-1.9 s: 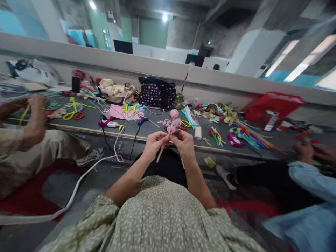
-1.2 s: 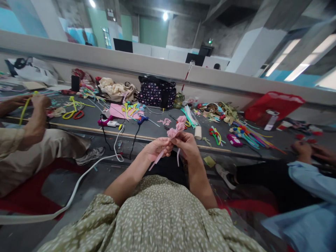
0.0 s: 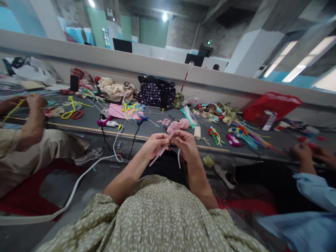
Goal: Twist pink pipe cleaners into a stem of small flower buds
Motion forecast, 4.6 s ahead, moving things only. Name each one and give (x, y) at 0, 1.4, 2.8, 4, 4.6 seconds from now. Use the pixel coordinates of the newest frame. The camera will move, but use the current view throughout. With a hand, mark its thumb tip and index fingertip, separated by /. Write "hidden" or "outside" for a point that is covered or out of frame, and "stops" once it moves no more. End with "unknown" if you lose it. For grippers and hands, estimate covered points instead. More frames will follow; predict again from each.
pink pipe cleaner flower bud bunch: (171, 134) (168, 131) (165, 129) (164, 126) (163, 127)
left hand: (170, 141)/(169, 140) (169, 136)/(168, 138) (165, 132)/(165, 134) (161, 131)/(161, 133) (163, 133)/(161, 134)
right hand: (171, 137)/(172, 138) (172, 134)/(175, 128) (179, 130)/(179, 128) (174, 120)/(172, 121) (179, 125)/(178, 127)

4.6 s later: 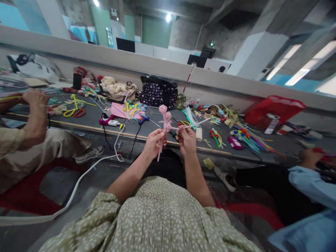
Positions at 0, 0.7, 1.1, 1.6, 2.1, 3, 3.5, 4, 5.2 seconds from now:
pink pipe cleaner flower bud bunch: (165, 127) (168, 130) (166, 130) (167, 129) (170, 130) (169, 133) (169, 134) (164, 132) (169, 136)
left hand: (165, 134)/(164, 135) (170, 134)/(167, 136) (168, 134)/(166, 135) (169, 134)/(167, 135) (170, 136)/(167, 136) (170, 137)/(168, 137) (171, 138)/(169, 138) (166, 136)/(164, 136) (169, 141)/(168, 143)
right hand: (182, 126)/(180, 128) (170, 131)/(170, 132) (169, 133)/(169, 134) (169, 131)/(170, 133) (171, 130)/(171, 133) (171, 132)/(173, 134) (173, 132)/(174, 134) (171, 138)/(172, 138) (183, 132)/(183, 132)

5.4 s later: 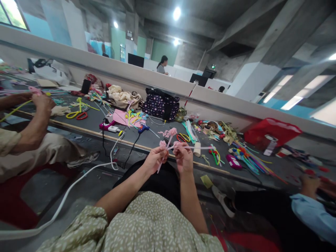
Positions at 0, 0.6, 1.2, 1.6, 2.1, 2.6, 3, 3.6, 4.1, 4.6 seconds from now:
left hand: (167, 152)/(166, 154) (166, 149)/(165, 149) (168, 149)/(166, 148) (169, 152)/(168, 147) (168, 152)/(167, 150) (168, 151)/(166, 150) (168, 153)/(167, 151) (167, 150)/(164, 149) (167, 151)/(166, 149) (168, 152)/(168, 150)
right hand: (179, 146)/(180, 147) (169, 149)/(168, 150) (169, 149)/(169, 149) (168, 149)/(169, 150) (169, 149)/(169, 152) (170, 151)/(169, 152) (170, 151)/(170, 153) (167, 152)/(168, 154) (168, 150)/(168, 152) (170, 150)/(170, 153)

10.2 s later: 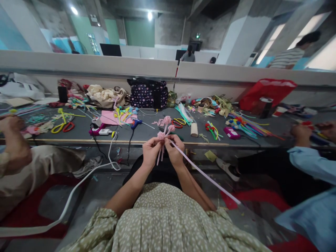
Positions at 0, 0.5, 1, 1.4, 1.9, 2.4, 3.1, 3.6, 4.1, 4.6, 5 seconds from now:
pink pipe cleaner flower bud bunch: (164, 134) (162, 134) (163, 135) (168, 136) (164, 139) (161, 139) (162, 138) (160, 138) (163, 141) stops

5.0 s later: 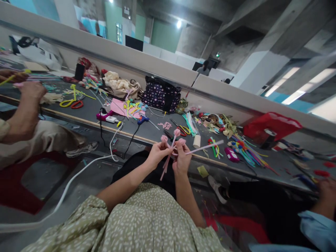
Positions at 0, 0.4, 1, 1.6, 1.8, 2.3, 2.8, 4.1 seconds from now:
pink pipe cleaner flower bud bunch: (172, 146) (173, 144) (173, 144) (169, 139) (168, 140) (168, 142) (170, 144) (171, 143)
left hand: (175, 149)/(172, 149) (174, 148)/(172, 149) (175, 147)/(172, 148) (171, 143)/(170, 143) (169, 143)/(169, 143) (166, 144)/(166, 145) (169, 148)/(168, 148) (172, 151)/(170, 148)
right hand: (178, 142)/(177, 143) (177, 142)/(177, 143) (175, 143)/(176, 146) (174, 147)/(178, 142) (171, 147)/(172, 146) (169, 147)/(170, 144) (171, 147)/(172, 145) (173, 148)/(171, 149)

